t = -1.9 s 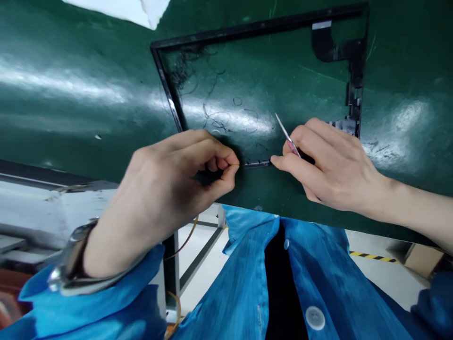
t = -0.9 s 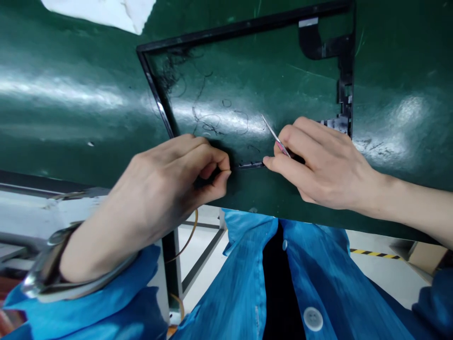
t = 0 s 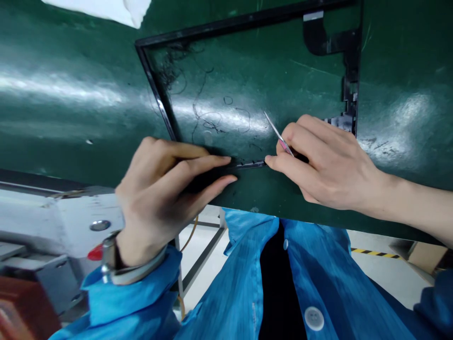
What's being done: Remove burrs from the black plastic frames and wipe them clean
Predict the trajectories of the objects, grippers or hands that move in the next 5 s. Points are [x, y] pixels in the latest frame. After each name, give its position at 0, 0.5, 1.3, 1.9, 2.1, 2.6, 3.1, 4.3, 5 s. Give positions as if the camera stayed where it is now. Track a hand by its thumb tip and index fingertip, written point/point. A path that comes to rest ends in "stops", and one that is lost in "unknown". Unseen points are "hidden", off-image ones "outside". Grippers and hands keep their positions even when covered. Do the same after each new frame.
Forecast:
black plastic frame: [256, 85] [256, 83] [257, 86] [258, 85] [256, 85] [258, 85] [280, 77] [278, 83] [279, 82]
left hand: [228, 176]/[227, 159] [203, 173]/[208, 176] [214, 175]/[212, 174] [218, 174]/[215, 177] [216, 174]/[212, 179] [216, 169]/[213, 177] [247, 162]/[253, 169] [235, 172]/[242, 172] [227, 178]/[233, 183]

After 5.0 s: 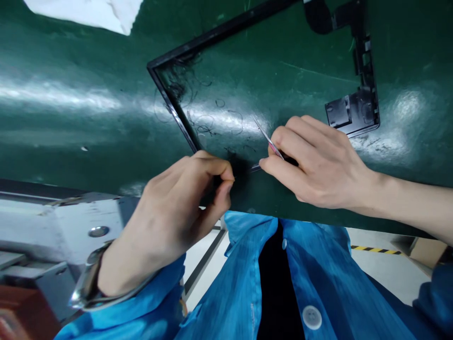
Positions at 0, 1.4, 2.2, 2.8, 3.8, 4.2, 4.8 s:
left hand: [223, 180]/[229, 185] [231, 180]/[229, 178] [233, 183]/[231, 182] [234, 176]/[226, 183] [231, 176]/[227, 184] [212, 174]/[212, 179] [223, 181]/[218, 161]
right hand: [280, 161]/[270, 160] [280, 156]/[273, 161] [285, 158]/[274, 160] [274, 154]/[269, 165] [280, 160]/[274, 165] stops

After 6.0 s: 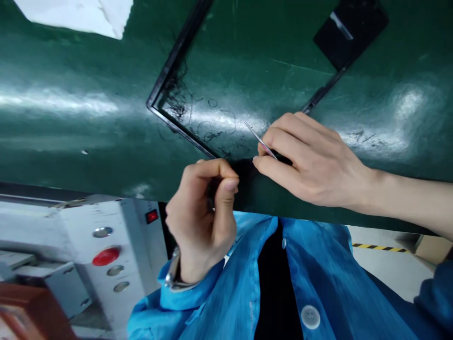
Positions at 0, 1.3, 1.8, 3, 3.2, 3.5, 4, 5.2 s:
black plastic frame: [265, 52] [266, 51] [265, 52] [266, 51] [267, 51] [265, 51] [265, 53] [246, 47]
pink and silver trimming tool: [270, 153] [270, 152] [269, 151] [269, 152] [269, 152] [269, 153] [268, 152] [284, 145]
left hand: [228, 177]/[236, 178] [250, 172]/[243, 186] [233, 183]/[239, 190] [233, 182]/[237, 183] [243, 179]/[245, 180] [249, 180]/[250, 180] [238, 177]/[240, 185] [209, 177]/[213, 162]
right hand: [273, 154]/[264, 160] [270, 152]/[269, 161] [273, 154]/[266, 159] [273, 153]/[270, 158] [274, 152]/[271, 158] [266, 148]/[262, 164] [266, 148]/[264, 164] [264, 145]/[224, 138]

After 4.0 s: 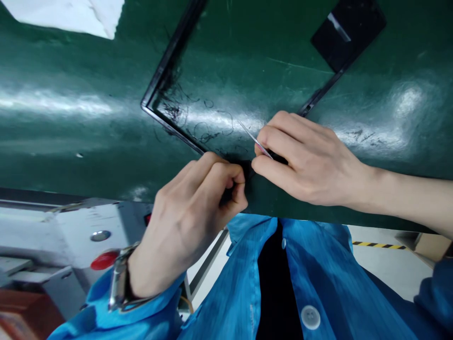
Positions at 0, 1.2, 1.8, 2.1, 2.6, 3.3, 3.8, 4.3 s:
black plastic frame: [261, 52] [240, 46] [230, 49] [236, 51] [241, 52] [242, 48] [246, 47] [250, 50]
pink and silver trimming tool: [266, 153] [281, 145] [276, 132] [271, 136] [270, 137] [272, 136] [286, 154] [258, 165]
left hand: [236, 178]/[239, 186] [207, 179]/[210, 164] [242, 180]/[233, 164] [241, 181]/[234, 169] [240, 179]/[235, 171] [239, 180]/[229, 168] [240, 175]/[234, 174] [228, 173]/[227, 176]
right hand: [264, 149]/[262, 165] [261, 146]/[221, 139] [235, 157]/[246, 165] [233, 155]/[247, 170] [232, 155]/[248, 168] [235, 155]/[246, 168] [242, 145]/[232, 153] [265, 140]/[257, 165]

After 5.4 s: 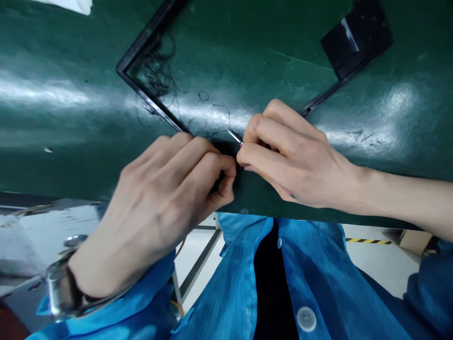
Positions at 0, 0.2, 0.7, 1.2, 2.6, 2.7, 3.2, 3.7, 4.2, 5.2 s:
black plastic frame: [255, 47] [254, 48] [243, 43] [255, 48] [254, 52] [255, 52] [256, 52] [257, 53] stops
left hand: [228, 174]/[222, 188] [220, 173]/[218, 178] [234, 179]/[226, 186] [228, 176]/[224, 190] [223, 180]/[220, 177] [231, 184]/[226, 178] [224, 184]/[223, 183] [225, 183]/[228, 181] [235, 184]/[226, 186] [212, 174]/[221, 163]
right hand: [261, 135]/[251, 160] [257, 136]/[250, 163] [259, 130]/[251, 165] [260, 131]/[258, 166] [260, 148]/[258, 160] [260, 147]/[257, 160] [269, 154]/[253, 161] [261, 146]/[260, 163] [261, 142]/[258, 165] [263, 139]/[255, 165]

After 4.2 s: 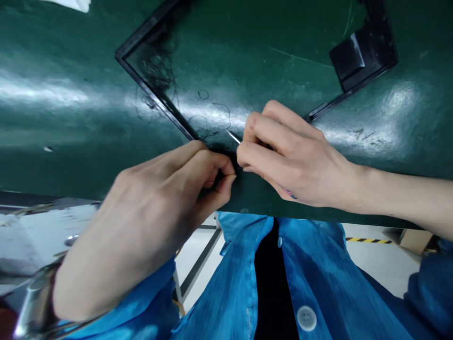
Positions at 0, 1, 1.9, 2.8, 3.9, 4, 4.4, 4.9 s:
black plastic frame: [257, 51] [257, 54] [256, 55] [258, 54] outside outside [318, 9] [353, 23]
pink and silver trimming tool: [260, 164] [259, 165] [258, 167] [260, 167] [390, 150] [373, 136] [379, 118] [391, 133]
left hand: [235, 184]/[227, 186] [212, 173]/[221, 163] [224, 179]/[219, 184] [229, 179]/[224, 185] [325, 149]/[326, 153] [328, 150]/[326, 150] [259, 137]/[266, 122] [310, 150]/[314, 147]
right hand: [262, 141]/[258, 164] [264, 138]/[256, 164] [247, 138]/[259, 174] [250, 138]/[260, 174] [417, 111]/[327, 148] [374, 102]/[321, 142] [396, 81]/[340, 122] [414, 76]/[344, 140]

